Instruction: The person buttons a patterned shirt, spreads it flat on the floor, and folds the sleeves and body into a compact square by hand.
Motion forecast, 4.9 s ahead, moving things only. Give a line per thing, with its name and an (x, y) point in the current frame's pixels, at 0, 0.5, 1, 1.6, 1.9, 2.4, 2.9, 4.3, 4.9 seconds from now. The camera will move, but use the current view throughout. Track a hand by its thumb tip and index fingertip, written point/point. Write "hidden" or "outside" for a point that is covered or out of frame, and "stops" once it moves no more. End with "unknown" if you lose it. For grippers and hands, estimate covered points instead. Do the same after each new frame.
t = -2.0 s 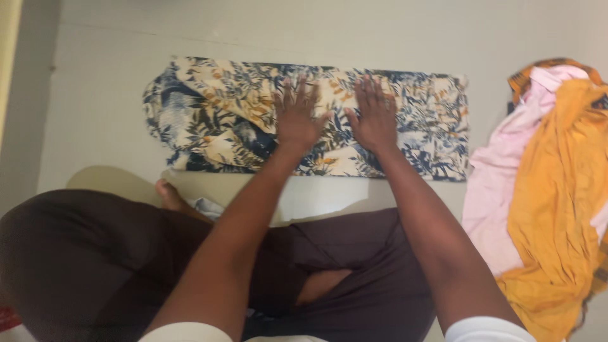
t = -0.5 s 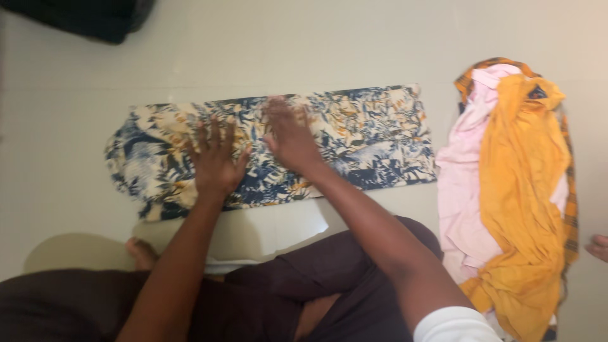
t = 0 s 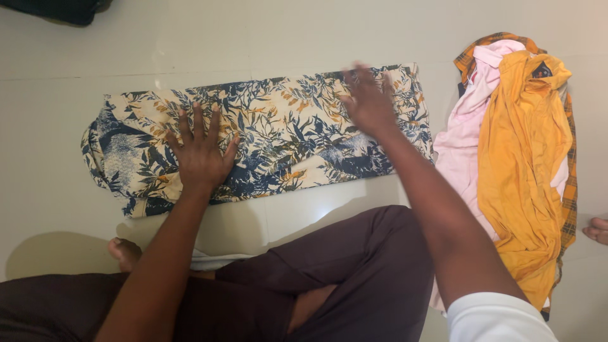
leaf-patterned shirt: (261, 139) (261, 137) (264, 134) (268, 136) (284, 130) (280, 137) (276, 149) (272, 148) (267, 148)
left hand: (236, 138)/(215, 109) (235, 136)/(214, 104) (235, 136)/(215, 109) (244, 146)/(224, 116) (252, 146)/(226, 116) (254, 150)/(229, 119) (258, 160)/(233, 129) stops
right hand: (342, 98)/(345, 69) (336, 127)/(340, 96) (342, 126)/(347, 95) (372, 119)/(381, 93) (365, 115)/(379, 89) (315, 149)/(332, 110) (330, 144)/(340, 117) (418, 122)/(421, 112) (414, 123)/(427, 120)

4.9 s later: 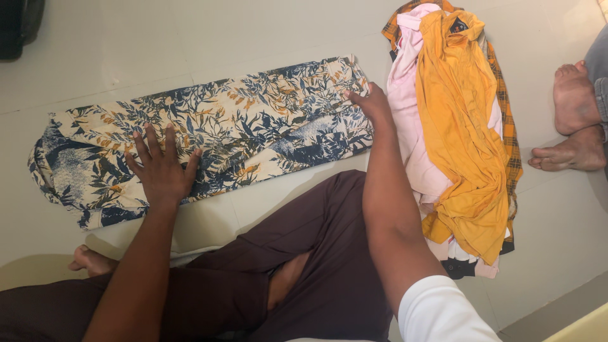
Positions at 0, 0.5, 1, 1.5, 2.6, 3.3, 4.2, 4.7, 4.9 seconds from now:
leaf-patterned shirt: (211, 141) (202, 142) (165, 151) (169, 151) (167, 148) (168, 147) (172, 144) (235, 129) (233, 131)
left hand: (198, 152)/(168, 127) (242, 150)/(221, 119) (198, 121)/(225, 112) (203, 129)/(218, 123) (216, 142)/(202, 138) (213, 149)/(209, 139) (202, 133)/(177, 113) (197, 123)/(200, 114) (172, 123)/(198, 113)
right hand: (346, 95)/(359, 91) (348, 94)/(353, 86) (234, 114)/(236, 96) (291, 88)/(291, 87) (260, 99)/(267, 86) (266, 98)/(269, 91) (272, 103)/(280, 108) (313, 89)/(308, 76) (270, 94)/(269, 75)

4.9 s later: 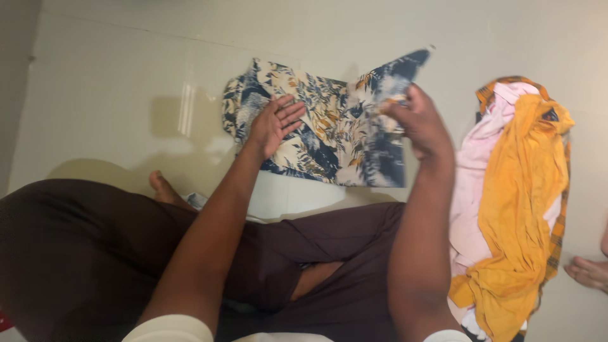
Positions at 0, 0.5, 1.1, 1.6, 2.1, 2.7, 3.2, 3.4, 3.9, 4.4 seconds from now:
leaf-patterned shirt: (323, 123) (282, 116) (285, 114) (298, 106) (310, 132) (313, 133) (312, 127) (307, 130) (303, 139) (305, 133)
left hand: (271, 95)/(291, 95) (235, 97)/(263, 86) (248, 99)/(243, 83) (260, 78)/(270, 84) (271, 80)/(287, 87) (282, 103)/(286, 83) (272, 99)/(276, 84) (267, 96)/(256, 83) (266, 96)/(251, 74) (265, 92)/(254, 86)
right hand: (381, 105)/(385, 89) (313, 109)/(317, 94) (320, 103)/(334, 88) (334, 107)/(325, 97) (281, 196)/(270, 180) (358, 100)/(350, 109) (382, 101)/(375, 103) (363, 112)/(367, 119) (351, 118)/(360, 108) (354, 110)/(367, 102)

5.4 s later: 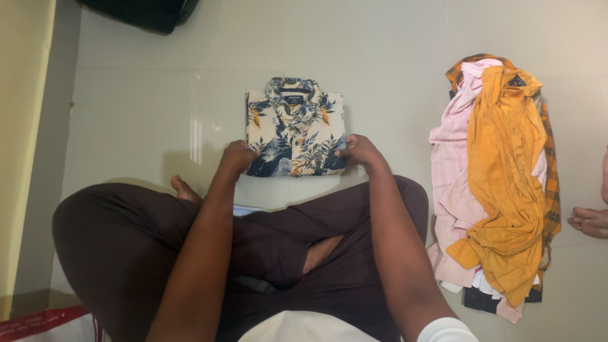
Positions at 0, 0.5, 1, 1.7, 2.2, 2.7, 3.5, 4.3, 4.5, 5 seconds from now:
leaf-patterned shirt: (295, 130) (293, 139) (294, 136) (292, 138) (286, 134) (285, 135) (283, 137) (276, 122) stops
left hand: (257, 152)/(250, 154) (254, 147)/(240, 151) (249, 105)/(242, 106) (257, 128)/(244, 119) (275, 130)/(278, 120) (282, 117)/(279, 114) (273, 118)/(261, 101) (282, 121)/(247, 102) (286, 131)/(254, 108) (261, 117)/(229, 97)
right hand: (338, 152)/(345, 147) (339, 143)/(349, 150) (334, 114)/(343, 114) (331, 127)/(338, 126) (290, 132)/(294, 125) (286, 139)/(285, 131) (305, 118)/(303, 116) (297, 107)/(308, 87) (300, 113)/(312, 93) (293, 125)/(301, 109)

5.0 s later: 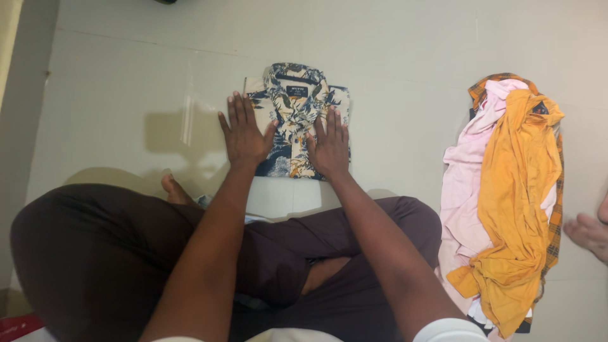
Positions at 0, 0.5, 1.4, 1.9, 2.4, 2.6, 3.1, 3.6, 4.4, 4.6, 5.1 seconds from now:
left hand: (276, 121)/(242, 95) (271, 120)/(242, 95) (250, 148)/(234, 147) (248, 145)/(239, 145) (247, 141)/(238, 141) (244, 140)/(236, 141) (247, 137)/(240, 141) (250, 122)/(245, 126) (279, 127)/(255, 102) (282, 117)/(260, 90) (274, 118)/(250, 92)
right hand: (310, 133)/(319, 116) (336, 102)/(344, 90) (337, 151)/(348, 149) (342, 147)/(348, 146) (340, 148)/(346, 151) (341, 148)/(347, 149) (339, 145)/(345, 145) (342, 132)/(348, 130) (318, 130)/(338, 109) (319, 123)/(334, 102) (320, 111)/(333, 91)

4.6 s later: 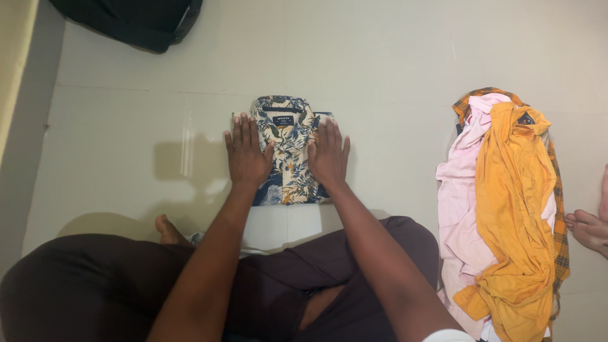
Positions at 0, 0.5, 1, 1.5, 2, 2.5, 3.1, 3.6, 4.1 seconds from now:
leaf-patterned shirt: (283, 155) (284, 150) (282, 154) (287, 153) (283, 153) (286, 151) (308, 155) (305, 160) (306, 154)
black bag: (131, 21) (131, 21) (131, 21) (131, 21) (131, 21) (131, 21) (131, 21) (158, 3) hidden
left hand: (271, 141)/(249, 117) (264, 142)/(239, 120) (264, 166)/(236, 144) (232, 170)/(220, 171) (250, 173)/(227, 178) (265, 179)/(248, 169) (317, 219)/(319, 200) outside unknown
right hand: (308, 144)/(322, 123) (308, 133)/(320, 112) (302, 164)/(315, 141) (353, 170)/(353, 167) (327, 158)/(339, 155) (328, 160)/(340, 138) (302, 173)/(313, 159) (309, 171)/(319, 162) (315, 164)/(324, 156)

